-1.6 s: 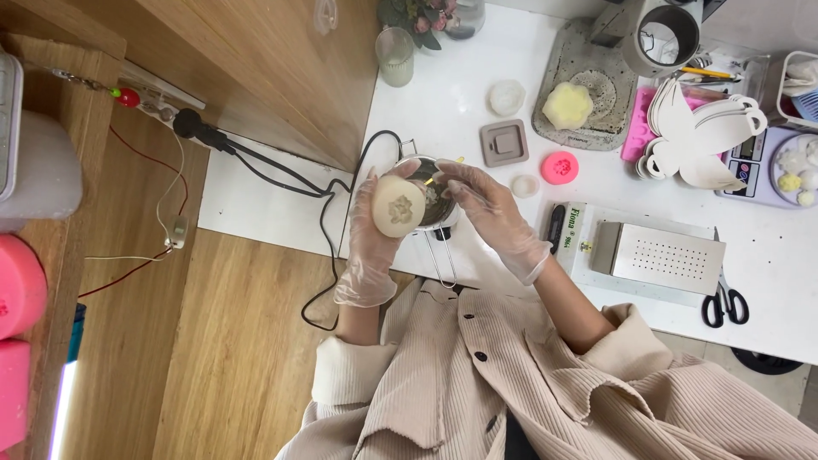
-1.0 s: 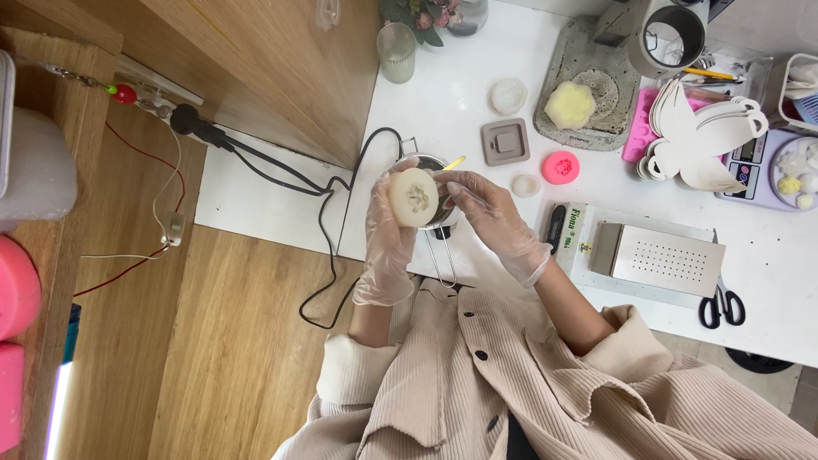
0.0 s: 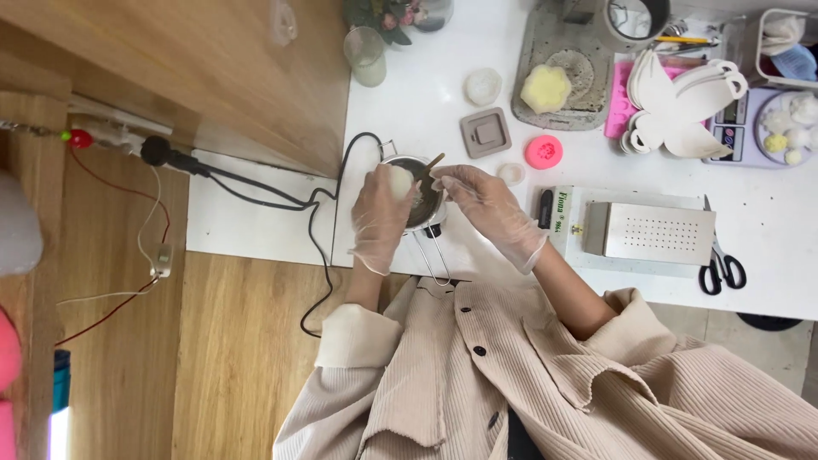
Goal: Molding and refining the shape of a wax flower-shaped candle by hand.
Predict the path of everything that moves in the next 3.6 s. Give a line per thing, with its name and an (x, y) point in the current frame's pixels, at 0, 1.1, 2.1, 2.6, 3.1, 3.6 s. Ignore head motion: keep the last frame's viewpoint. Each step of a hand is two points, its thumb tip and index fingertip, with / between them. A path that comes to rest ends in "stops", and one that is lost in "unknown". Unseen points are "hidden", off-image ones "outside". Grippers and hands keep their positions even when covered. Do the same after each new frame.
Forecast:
round cream silicone mold: (399, 183) (399, 176) (418, 203) (400, 193) (399, 189) (402, 199)
left hand: (417, 186)/(389, 168) (415, 177)/(392, 146) (424, 221)/(409, 182) (408, 207)/(385, 170) (396, 203)/(394, 175) (415, 210)/(381, 160)
right hand: (446, 181)/(436, 171) (450, 180)/(444, 172) (416, 227)/(401, 166) (407, 195)/(393, 164) (411, 184)/(400, 168) (412, 214)/(388, 150)

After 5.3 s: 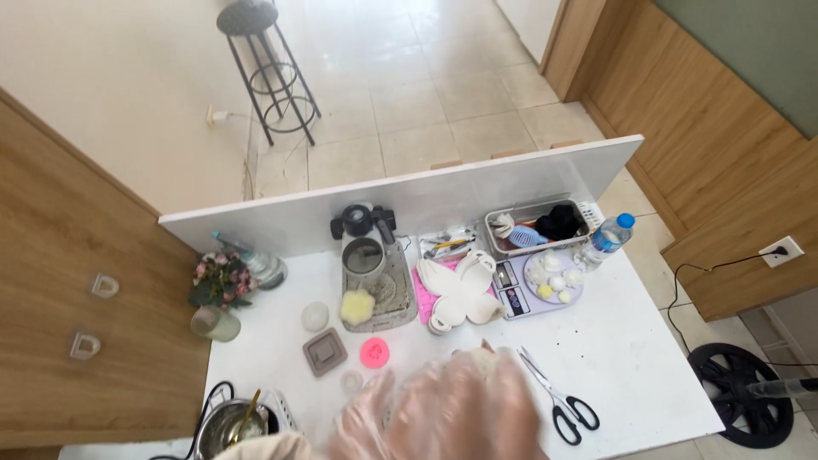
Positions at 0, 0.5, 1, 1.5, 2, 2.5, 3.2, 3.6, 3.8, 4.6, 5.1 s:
round cream silicone mold: hidden (469, 372) (471, 377) (451, 369) (452, 363) (452, 356) (453, 361) (462, 362) (465, 364) (477, 361) (472, 360)

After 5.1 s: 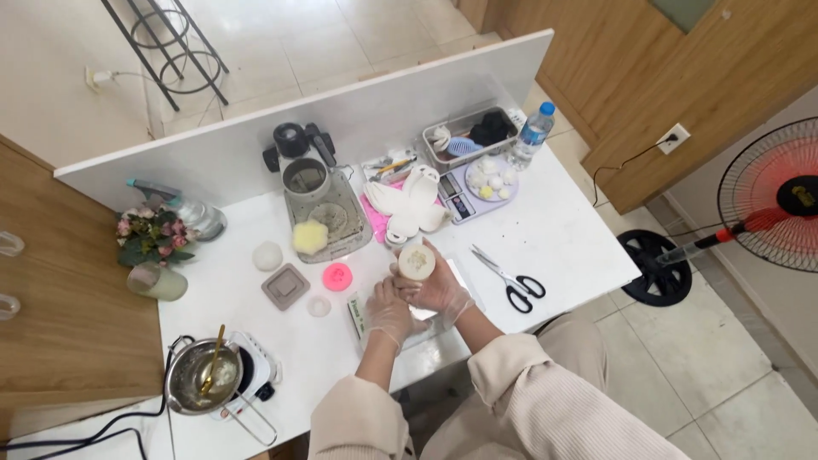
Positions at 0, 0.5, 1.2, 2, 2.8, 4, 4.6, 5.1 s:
round cream silicone mold: (415, 263) (417, 263) (420, 267) (420, 269) (431, 284) (432, 301) (429, 292) (428, 281)
left hand: (430, 328)/(405, 289) (434, 331)/(409, 289) (437, 330)/(415, 291) (438, 330)/(413, 288) (443, 334)/(406, 276) (441, 330)/(406, 273) stops
right hand: (425, 239)/(396, 250) (427, 240)/(393, 243) (432, 237)/(399, 243) (434, 240)/(401, 244) (436, 271)/(413, 263) (423, 263)/(436, 232) (409, 265)/(425, 245) (410, 263)/(425, 267)

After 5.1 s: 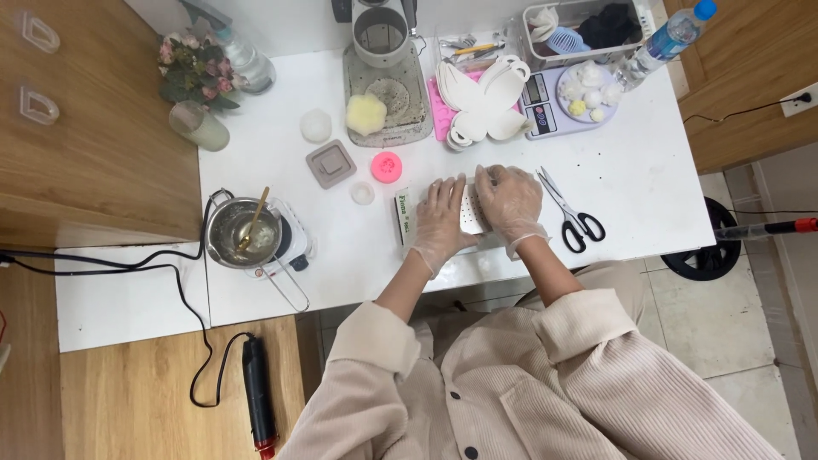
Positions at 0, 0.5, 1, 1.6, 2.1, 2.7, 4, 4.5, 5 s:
round cream silicone mold: (491, 194) (493, 180) (492, 175) (504, 175) (503, 193) (415, 123) (431, 107) stops
flower-shaped mold with yellow wax: (366, 114) (366, 114) (361, 113) (377, 110) (362, 160) (343, 239) (539, 259) (538, 268) (532, 270)
left hand: (482, 245)/(460, 175) (395, 142)/(366, 102) (385, 151)/(364, 109) (388, 126)/(373, 84) (335, 140)/(376, 133) (328, 237)/(348, 227) (556, 251)/(541, 226) (548, 258)/(534, 235) (543, 260)/(530, 238)
right hand: (479, 169)/(489, 178) (480, 167)/(489, 180) (482, 167)/(492, 175) (492, 172)/(495, 163) (487, 214)/(504, 180) (409, 139)/(421, 107) (582, 241)/(560, 254) (588, 244)/(570, 276) (585, 244)/(559, 270)

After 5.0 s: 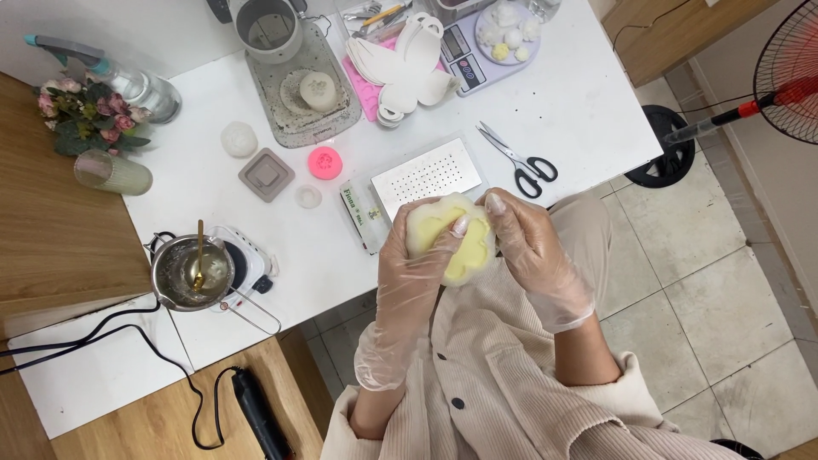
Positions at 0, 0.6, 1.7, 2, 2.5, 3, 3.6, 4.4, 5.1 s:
flower-shaped mold with yellow wax: (451, 239) (423, 229) (426, 235) (428, 240) (432, 243) (434, 248) (430, 206) (414, 203) (426, 199)
left hand: (461, 226)/(448, 205) (431, 215)/(413, 198) (432, 222)/(420, 203) (432, 224)/(427, 209) (434, 230)/(431, 214) (437, 234)/(433, 216) (416, 215)/(370, 184) (456, 221)/(369, 178) (463, 227)/(392, 168)
right hand: (495, 202)/(483, 231) (444, 244)/(459, 214) (464, 234)/(460, 220) (467, 235)/(456, 204) (471, 230)/(462, 210) (470, 227)/(464, 213) (470, 198)/(463, 194) (457, 212)/(458, 198) (460, 204)/(463, 161)

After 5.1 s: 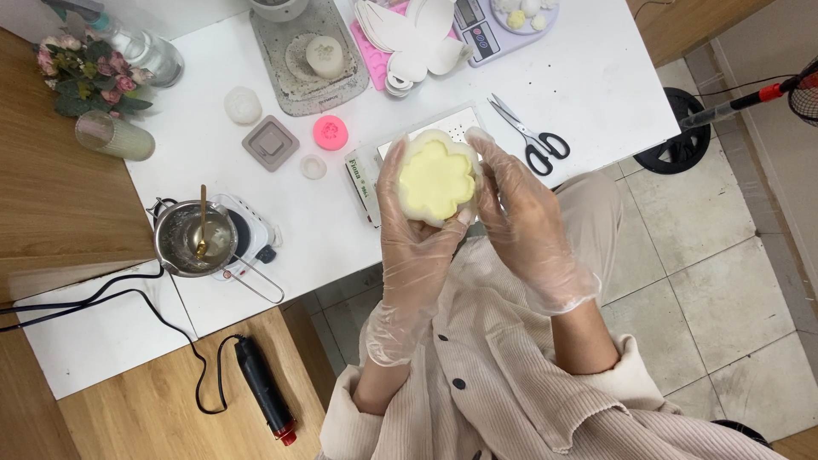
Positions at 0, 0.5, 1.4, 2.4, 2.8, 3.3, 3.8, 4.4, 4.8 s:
flower-shaped mold with yellow wax: (436, 178) (429, 181) (436, 194) (418, 174) (417, 175) (416, 180) (415, 181) stops
left hand: (474, 208)/(401, 143) (469, 207)/(401, 145) (458, 228)/(410, 152) (463, 194)/(374, 149) (462, 196)/(374, 145) (452, 211)/(378, 142) (450, 214)/(380, 139) (449, 215)/(381, 142) (450, 217)/(386, 144)
right hand: (471, 184)/(476, 138) (467, 187)/(465, 137) (481, 186)/(476, 163) (463, 183)/(460, 171) (450, 196)/(461, 139) (459, 191)/(454, 137) (460, 199)/(457, 143) (449, 198)/(449, 147) (453, 197)/(451, 159)

